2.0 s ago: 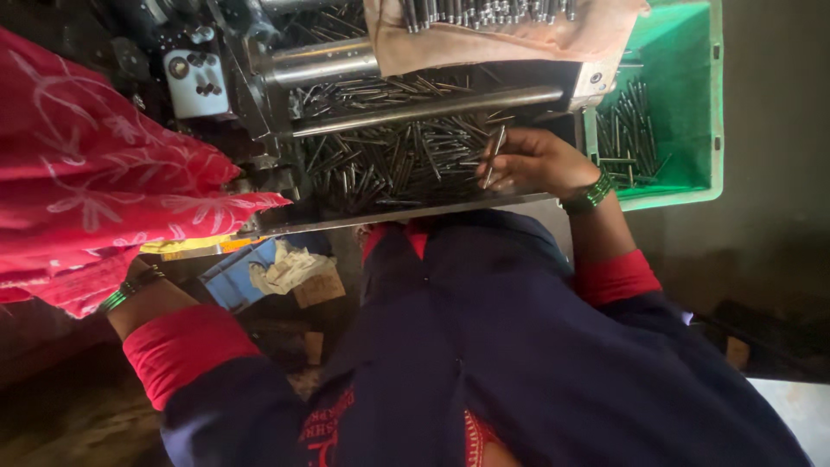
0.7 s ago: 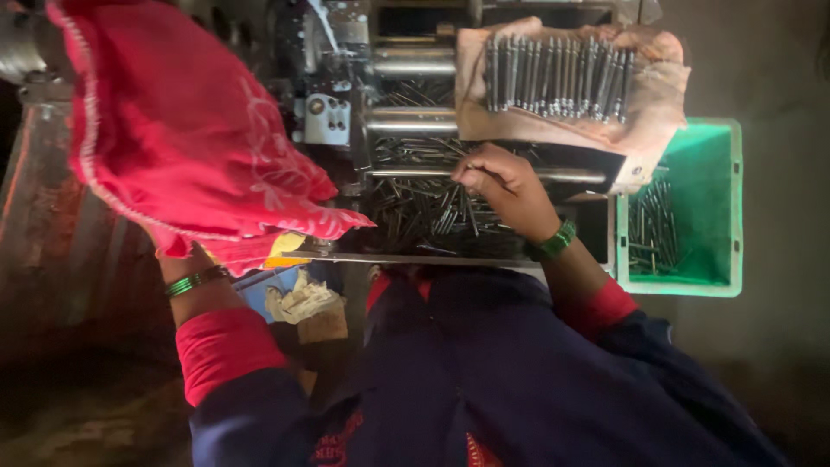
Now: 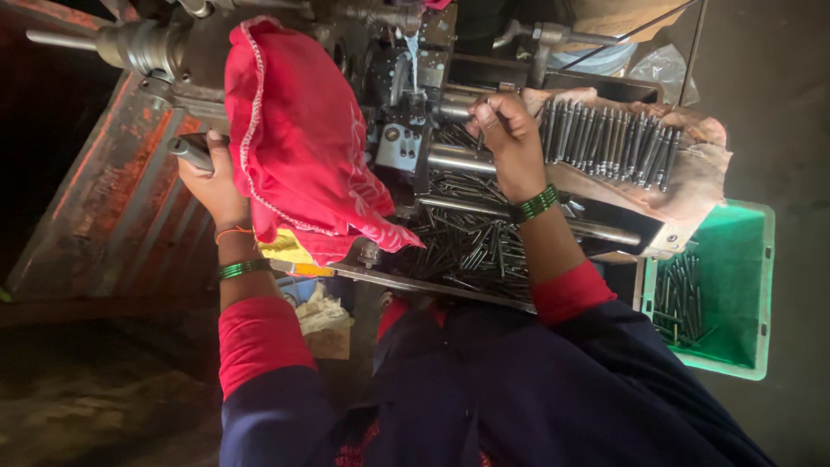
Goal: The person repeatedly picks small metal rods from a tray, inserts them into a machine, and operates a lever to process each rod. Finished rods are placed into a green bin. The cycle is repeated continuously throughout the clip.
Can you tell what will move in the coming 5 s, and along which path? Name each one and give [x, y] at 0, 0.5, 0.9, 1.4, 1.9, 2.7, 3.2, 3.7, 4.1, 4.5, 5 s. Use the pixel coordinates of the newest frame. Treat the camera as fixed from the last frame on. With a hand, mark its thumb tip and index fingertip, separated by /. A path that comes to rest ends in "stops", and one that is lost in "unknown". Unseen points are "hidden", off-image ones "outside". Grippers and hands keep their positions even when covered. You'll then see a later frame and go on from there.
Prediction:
small steel rod: [481, 135] [475, 138] [475, 135] [441, 98] [431, 84] [437, 95] [441, 102] [432, 95] [433, 89] [434, 95] [430, 97]
right hand: [482, 111]/[476, 113] [477, 116]/[470, 119] [479, 117]/[473, 116] [433, 97]/[442, 93] [414, 89]/[429, 94] [414, 96]/[427, 102] [462, 99]/[469, 108] [467, 87]/[453, 84] [466, 86]/[454, 82] [467, 88]/[457, 84] [456, 105]/[448, 77]

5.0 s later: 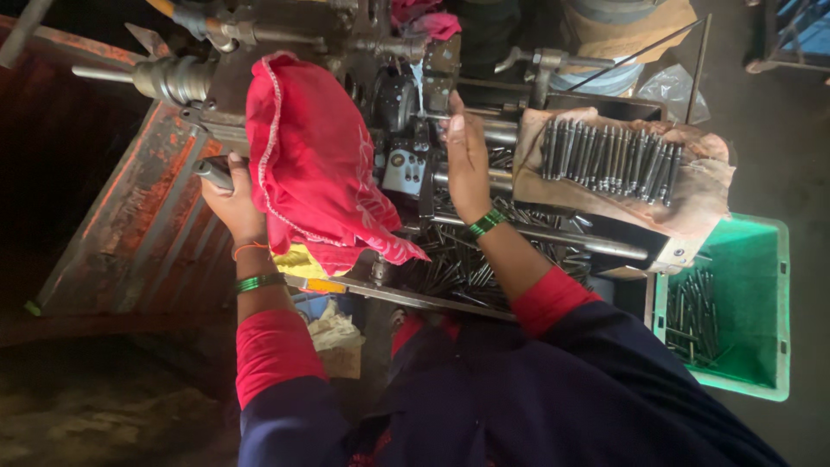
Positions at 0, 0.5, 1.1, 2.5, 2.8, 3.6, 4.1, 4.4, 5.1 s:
small steel rod: [434, 117] [421, 117] [421, 126] [419, 124] [420, 126] hidden hidden hidden hidden
right hand: [459, 123]/[453, 98] [461, 136]/[432, 108] [452, 161]/[434, 120] [446, 165]/[435, 124] [448, 165]/[436, 123] [508, 191]/[496, 181] [692, 160]/[699, 154] [667, 159]/[687, 157] [672, 166]/[687, 165]

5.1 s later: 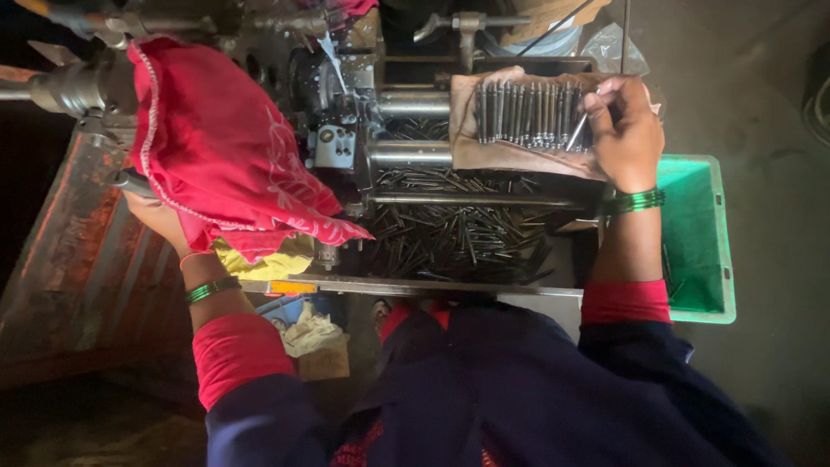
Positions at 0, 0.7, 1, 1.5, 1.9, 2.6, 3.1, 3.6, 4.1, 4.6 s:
small steel rod: [578, 128] [423, 87] [385, 97] stops
right hand: [589, 99]/[602, 96] [426, 75]/[417, 71] [391, 95]/[383, 91] [392, 94]/[385, 88] [394, 97]/[388, 89] [393, 100]/[387, 93] stops

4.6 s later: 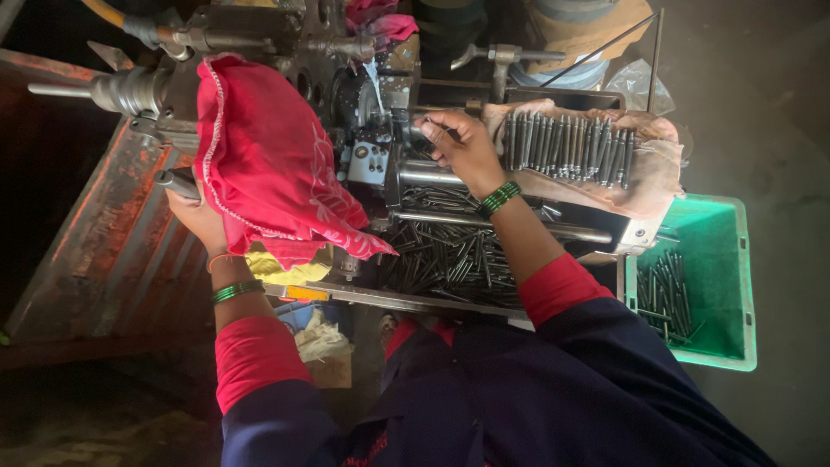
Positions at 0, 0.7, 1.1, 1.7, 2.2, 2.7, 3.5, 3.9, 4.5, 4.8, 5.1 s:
small steel rod: [419, 130] [420, 130] [422, 129] [424, 127] [421, 144] [410, 136] [393, 124] [436, 111] [389, 111] [379, 110] [378, 112]
right hand: [427, 129]/[420, 120] [427, 128]/[420, 122] [429, 128]/[422, 121] [431, 126]/[423, 119] [407, 120]/[415, 119] [375, 109]/[396, 114] [384, 111]/[398, 118] [444, 94]/[441, 104] [412, 112]/[402, 107] [400, 116]/[389, 90] [415, 125]/[393, 102]

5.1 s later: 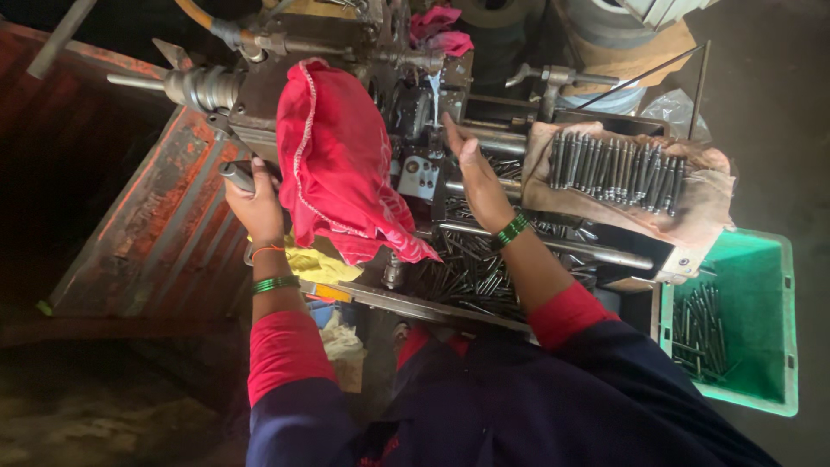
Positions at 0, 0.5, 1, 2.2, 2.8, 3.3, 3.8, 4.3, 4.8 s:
metal machine lever handle: [237, 176] [240, 178] [236, 176] [212, 177] [208, 179] [207, 180] [209, 178] [211, 173] [210, 170]
left hand: [257, 156]/[258, 168] [259, 157]/[260, 167] [256, 157]/[255, 166] [230, 160]/[231, 169] [226, 164]/[224, 170] [226, 166]/[225, 171] [228, 164]/[225, 169] stops
right hand: [472, 142]/[448, 118] [481, 153]/[451, 124] [473, 148]/[449, 120] [426, 149]/[415, 124] [414, 155]/[410, 126] [414, 158]/[412, 125] [431, 148]/[421, 132] [520, 138]/[547, 127] [534, 137]/[554, 132]

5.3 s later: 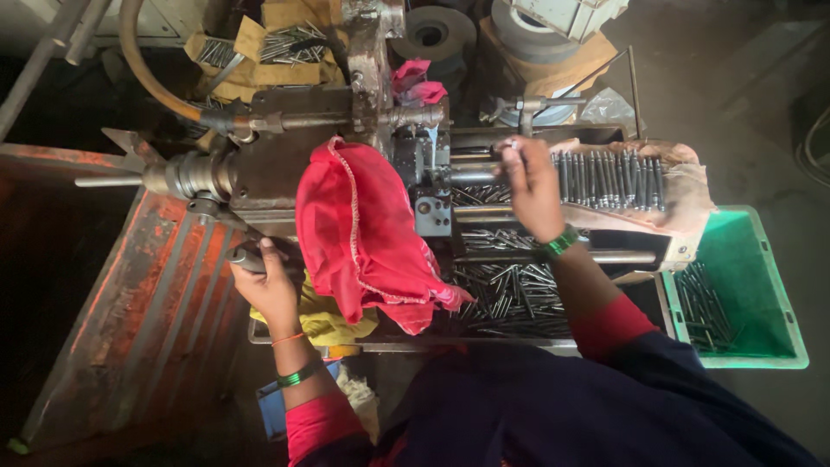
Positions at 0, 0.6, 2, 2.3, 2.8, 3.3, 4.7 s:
small steel rod: [501, 166] [477, 188] [477, 199] stops
right hand: [510, 155]/[504, 148] [485, 160]/[478, 166] [479, 177]/[475, 173] [477, 178]/[472, 174] stops

